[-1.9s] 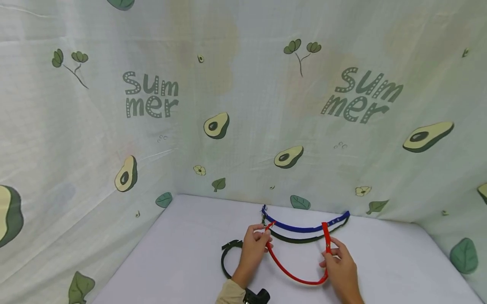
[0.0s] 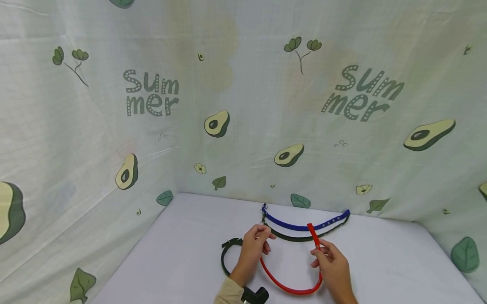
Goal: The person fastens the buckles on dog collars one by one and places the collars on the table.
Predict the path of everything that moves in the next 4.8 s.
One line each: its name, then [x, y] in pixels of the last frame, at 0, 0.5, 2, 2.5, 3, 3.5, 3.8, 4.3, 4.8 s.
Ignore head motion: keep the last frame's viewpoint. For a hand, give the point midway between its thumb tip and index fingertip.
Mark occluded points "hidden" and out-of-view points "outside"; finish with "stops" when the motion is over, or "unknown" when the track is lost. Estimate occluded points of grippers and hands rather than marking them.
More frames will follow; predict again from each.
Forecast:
left hand: [272, 233] [272, 230] [288, 231] [288, 232] [293, 236] [294, 239] stops
right hand: [322, 248] [318, 245] [301, 248] stops

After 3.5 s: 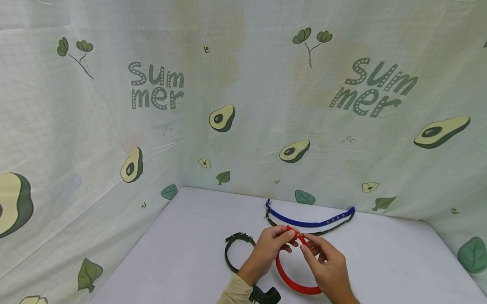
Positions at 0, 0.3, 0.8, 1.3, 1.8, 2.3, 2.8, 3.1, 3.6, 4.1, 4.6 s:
left hand: [299, 236] [300, 237] [304, 239] [302, 237] [297, 229] [303, 235] [307, 243] stops
right hand: [306, 245] [305, 244] [304, 244] [304, 243] [306, 247] [313, 244] [317, 238] [318, 236] [322, 234] [326, 235] [322, 240]

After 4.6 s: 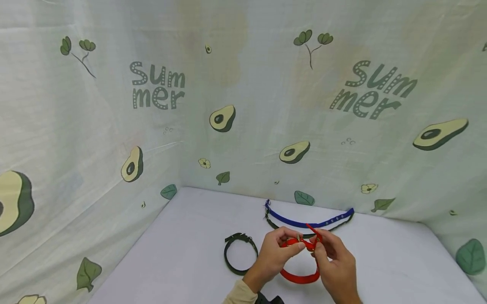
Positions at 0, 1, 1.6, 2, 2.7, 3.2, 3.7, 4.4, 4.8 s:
red dog collar: [301, 279] [300, 285] [299, 287] [298, 290] [302, 287] [302, 281] [301, 279] [304, 281] [305, 281]
left hand: [307, 244] [306, 244] [306, 243] [301, 239] [302, 237] [295, 230] [290, 228] [306, 245] [309, 243]
right hand: [321, 240] [318, 242] [316, 245] [313, 243] [306, 244] [309, 243] [310, 243] [314, 239] [317, 238]

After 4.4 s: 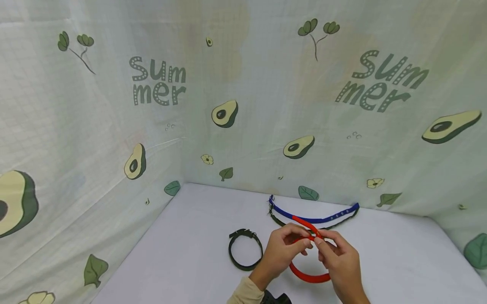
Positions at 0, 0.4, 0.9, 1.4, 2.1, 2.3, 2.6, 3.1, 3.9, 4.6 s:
left hand: [312, 242] [315, 241] [317, 240] [318, 242] [308, 230] [312, 236] [307, 234] [305, 235] [306, 233] [310, 237]

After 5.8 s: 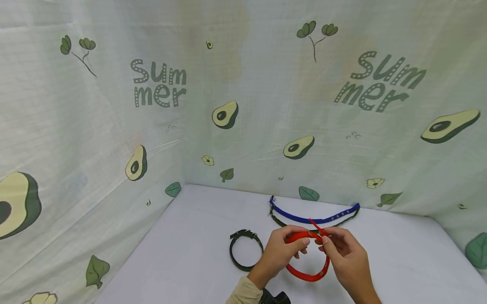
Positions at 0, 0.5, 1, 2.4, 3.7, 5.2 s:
red dog collar: [307, 277] [306, 283] [311, 280] [307, 287] [297, 295] [290, 279]
left hand: [313, 240] [315, 240] [318, 245] [316, 244] [316, 252] [304, 238]
right hand: [326, 236] [321, 237] [325, 241] [326, 245] [321, 253] [312, 246]

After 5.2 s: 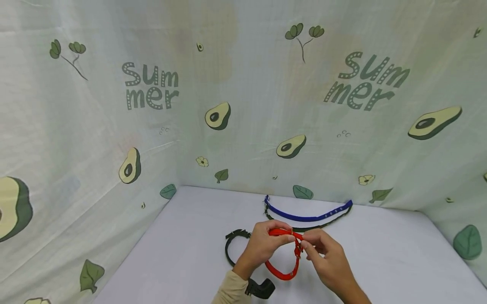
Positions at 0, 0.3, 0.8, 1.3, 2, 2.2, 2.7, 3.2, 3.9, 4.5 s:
red dog collar: [283, 276] [283, 277] [288, 277] [289, 279] [290, 278] [290, 278] [291, 276] [292, 280] [294, 288] [293, 286]
left hand: [296, 236] [295, 235] [297, 234] [298, 234] [295, 231] [295, 231] [294, 229] [292, 231] [288, 244] [282, 247]

